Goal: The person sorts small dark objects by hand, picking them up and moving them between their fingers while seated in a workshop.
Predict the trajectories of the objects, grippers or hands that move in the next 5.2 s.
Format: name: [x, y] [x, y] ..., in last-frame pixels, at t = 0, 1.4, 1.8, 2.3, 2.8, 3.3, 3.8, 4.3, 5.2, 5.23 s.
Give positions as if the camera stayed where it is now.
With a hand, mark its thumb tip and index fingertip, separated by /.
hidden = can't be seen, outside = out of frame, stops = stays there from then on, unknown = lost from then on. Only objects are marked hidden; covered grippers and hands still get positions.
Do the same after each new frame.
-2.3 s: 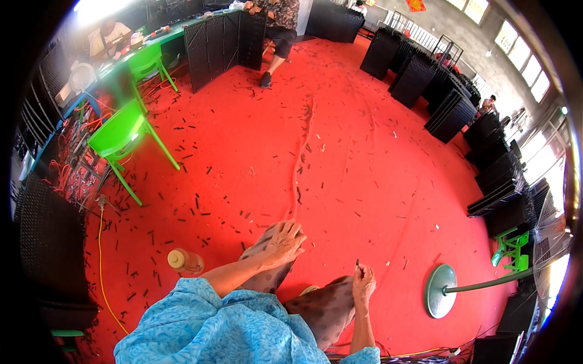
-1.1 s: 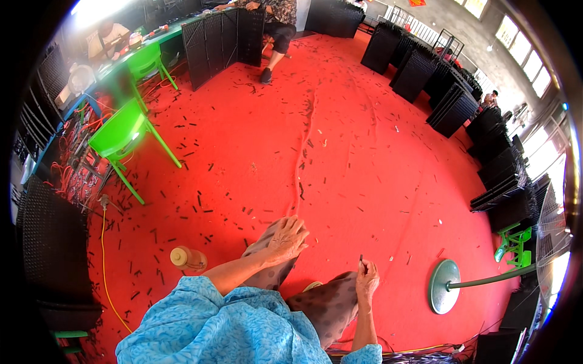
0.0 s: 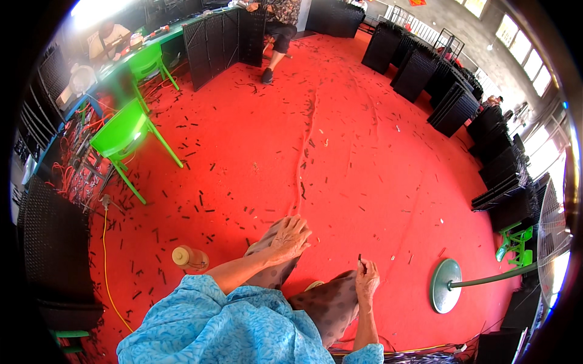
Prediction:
small black plastic strip: [359, 258] hidden hidden [292, 292] [293, 291] [295, 289] [297, 288] [296, 297] hidden hidden
left hand: [307, 243]/[308, 232] [301, 284]/[300, 282] [296, 289]/[293, 288] [293, 295]/[292, 288] [296, 284]/[291, 285] [298, 283]/[298, 279] [298, 286]/[300, 280] [296, 288]/[296, 288] [304, 303]/[299, 301] [305, 303]/[299, 301]
right hand: [361, 261]/[363, 260] [299, 283]/[294, 285] [292, 288]/[287, 288] [293, 290]/[288, 294] [294, 294]/[286, 293] [300, 288]/[291, 287] [302, 287]/[294, 288] [302, 296]/[295, 294] [296, 301]/[294, 302] [297, 300]/[294, 302]

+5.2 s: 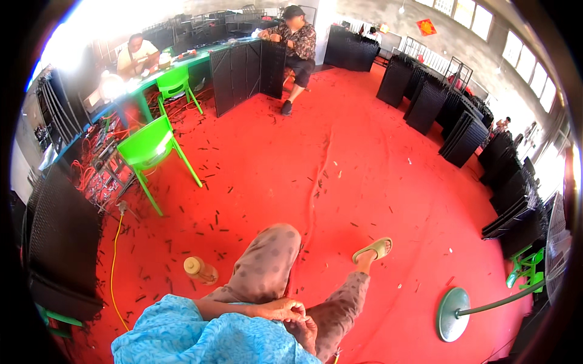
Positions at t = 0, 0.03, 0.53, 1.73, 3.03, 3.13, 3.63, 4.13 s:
right hand: [299, 317]/[297, 318] [300, 317]/[297, 318] [305, 320]/[302, 324] [309, 322]/[310, 318] [308, 324]/[307, 323] stops

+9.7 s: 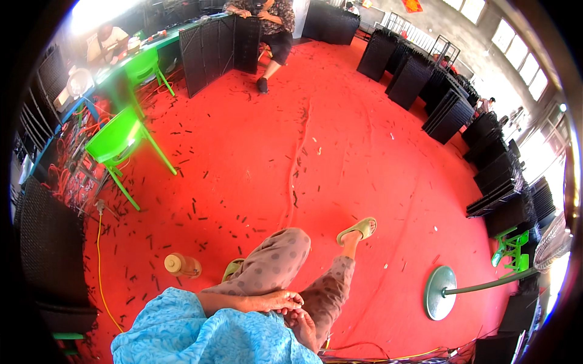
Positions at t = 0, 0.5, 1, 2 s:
left hand: [300, 305]/[300, 304] [301, 303]/[301, 306] [301, 306]/[300, 306] [297, 315]/[296, 316]

